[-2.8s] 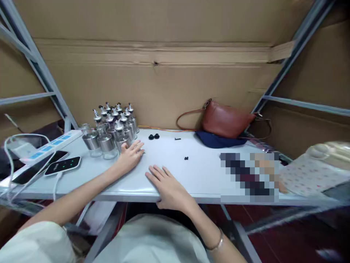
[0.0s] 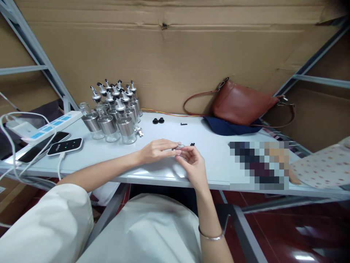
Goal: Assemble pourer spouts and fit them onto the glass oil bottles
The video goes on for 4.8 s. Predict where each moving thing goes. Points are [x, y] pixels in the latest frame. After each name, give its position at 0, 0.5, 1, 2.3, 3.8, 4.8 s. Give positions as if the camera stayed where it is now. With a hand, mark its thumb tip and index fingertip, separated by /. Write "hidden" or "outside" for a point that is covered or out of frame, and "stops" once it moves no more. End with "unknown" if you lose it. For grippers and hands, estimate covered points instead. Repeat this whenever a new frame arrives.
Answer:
metal pourer spout: [178, 148] [181, 156] [183, 159] [182, 153] [179, 151] [177, 153]
small black spout tip: [193, 144] [193, 144] [193, 145] [187, 149] [183, 146] [181, 145]
left hand: [171, 155]/[180, 154] [171, 161]/[179, 164] [173, 163]/[179, 168] [172, 158]/[180, 158] [169, 154]/[177, 153] [175, 160]/[182, 144]
right hand: [176, 156]/[182, 152] [187, 154]/[186, 149] [197, 151]/[192, 143] [189, 150]/[188, 149] [184, 155]/[182, 142] [176, 159]/[180, 143]

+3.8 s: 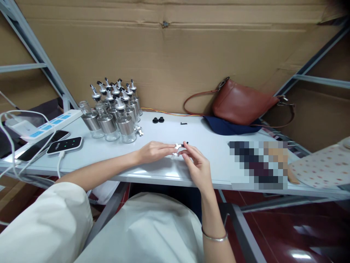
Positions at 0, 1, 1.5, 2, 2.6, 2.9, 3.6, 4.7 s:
metal pourer spout: [178, 150] [177, 152] [176, 153] [175, 154] [177, 150] [179, 149] [181, 148] [189, 149]
black round stopper: [155, 120] [155, 120] [155, 120] [155, 120] hidden hidden [170, 136] [173, 151]
small black spout tip: [183, 145] [180, 144] [179, 147] [178, 147] [181, 145] [183, 145] [185, 144] [197, 143]
left hand: [169, 153]/[177, 152] [174, 159]/[182, 143] [174, 162]/[182, 145] [174, 163]/[181, 146] [163, 122]/[166, 122] [155, 116]/[156, 119] [165, 131]/[164, 130] [174, 156]/[174, 150]
right hand: [184, 154]/[181, 141] [176, 158]/[180, 143] [174, 160]/[177, 146] [174, 160]/[176, 148] [179, 155]/[174, 151] [180, 155]/[174, 151] [181, 154]/[176, 150] [190, 152]/[186, 144]

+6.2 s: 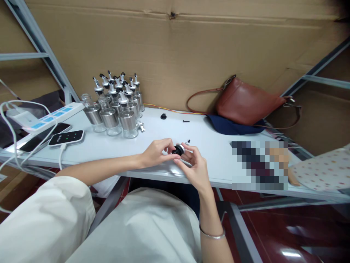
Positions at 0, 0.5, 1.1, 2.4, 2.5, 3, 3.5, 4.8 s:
metal pourer spout: [183, 147] [184, 148] [183, 151] [180, 152] [180, 152] [180, 153] [180, 151] [182, 144]
left hand: [180, 158]/[172, 154] [178, 160]/[181, 151] [178, 158]/[175, 154] [176, 161]/[177, 151] [175, 161]/[177, 152] [175, 162]/[175, 155] [178, 158]/[176, 153] [178, 153]/[181, 148]
right hand: [174, 161]/[180, 147] [182, 152]/[182, 145] [178, 156]/[182, 149] [178, 159]/[180, 150] [178, 160]/[180, 151] [177, 161]/[180, 154] [178, 158]/[181, 153] [181, 156]/[185, 151]

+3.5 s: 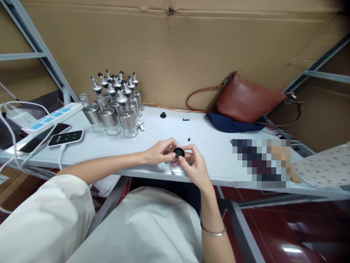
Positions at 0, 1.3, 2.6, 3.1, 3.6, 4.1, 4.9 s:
metal pourer spout: [179, 150] [182, 143] [178, 136] [178, 137] [178, 141] [178, 143] [182, 150]
black round stopper: [179, 153] [181, 149] [177, 144] [176, 145] [177, 148] [178, 148] [180, 157]
black spout lever cap: [186, 119] [186, 119] [186, 119] [184, 120] [183, 131] [182, 148] [186, 142]
left hand: [178, 157]/[176, 152] [178, 152]/[180, 146] [177, 147]/[184, 141] [177, 149]/[184, 143] [177, 152]/[183, 144] [178, 151]/[180, 141] [181, 162]/[183, 130]
right hand: [178, 156]/[180, 152] [181, 154]/[185, 149] [196, 125]/[191, 125] [188, 124]/[182, 121] [176, 146]/[174, 150] [184, 150]/[178, 149] [189, 146]/[189, 148]

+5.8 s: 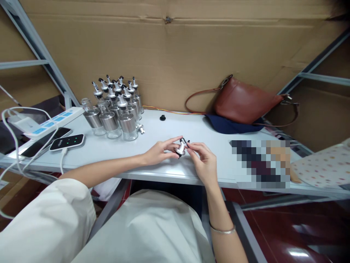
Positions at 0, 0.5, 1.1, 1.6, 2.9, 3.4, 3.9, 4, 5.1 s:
metal pourer spout: [181, 148] [182, 151] [181, 149] [181, 148] [181, 146] [180, 145] [183, 153] [182, 155] [197, 153]
black round stopper: [179, 154] [179, 156] [179, 155] [179, 154] [180, 152] [180, 153] hidden hidden [192, 159]
black spout lever cap: [184, 141] [185, 143] [185, 142] [184, 141] [181, 138] [179, 137] [185, 151] [186, 151] [201, 150]
glass oil bottle with steel sleeve: [110, 122] [110, 122] [110, 122] [110, 122] [110, 122] [110, 122] [110, 122] [110, 122] [130, 144]
left hand: [179, 158]/[183, 136] [180, 159]/[184, 138] [180, 157]/[184, 138] [180, 155]/[183, 137] [179, 153]/[180, 147] [179, 153]/[179, 145] [177, 158]/[182, 160] [171, 151]/[178, 150] [123, 125]/[123, 125]
right hand: [187, 149]/[185, 146] [188, 149]/[187, 148] [188, 149]/[187, 148] [185, 151]/[185, 146] [184, 151]/[186, 143] [181, 155]/[178, 144] [175, 159]/[177, 144] [177, 159]/[178, 146] [188, 151]/[194, 146]

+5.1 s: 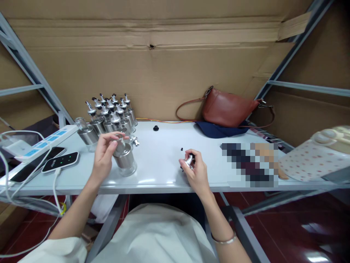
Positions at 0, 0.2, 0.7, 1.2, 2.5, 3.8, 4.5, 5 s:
metal pourer spout: [189, 161] [193, 159] [206, 140] [190, 134] [188, 138] [180, 147] [85, 125] [88, 119]
black round stopper: [185, 167] [187, 165] [200, 147] [187, 143] [186, 148] [178, 154] [87, 131] [90, 124]
black spout lever cap: [192, 158] [197, 156] [214, 130] [194, 124] [192, 127] [181, 138] [77, 118] [82, 111]
glass oil bottle with steel sleeve: [125, 158] [144, 161] [179, 168] [182, 167] [182, 168] [176, 172] [97, 147] [98, 140]
left hand: [116, 141]/[116, 140] [139, 144]/[139, 144] [190, 161]/[182, 148] [191, 162]/[184, 137] [198, 158]/[186, 140] [186, 155]/[178, 143] [95, 132]/[85, 126] unknown
right hand: [181, 159]/[185, 155] [185, 158]/[190, 151] [203, 139]/[193, 142] [192, 135]/[180, 138] [192, 142]/[182, 139] [176, 159]/[173, 146] [154, 188]/[156, 162] [180, 177]/[176, 162]

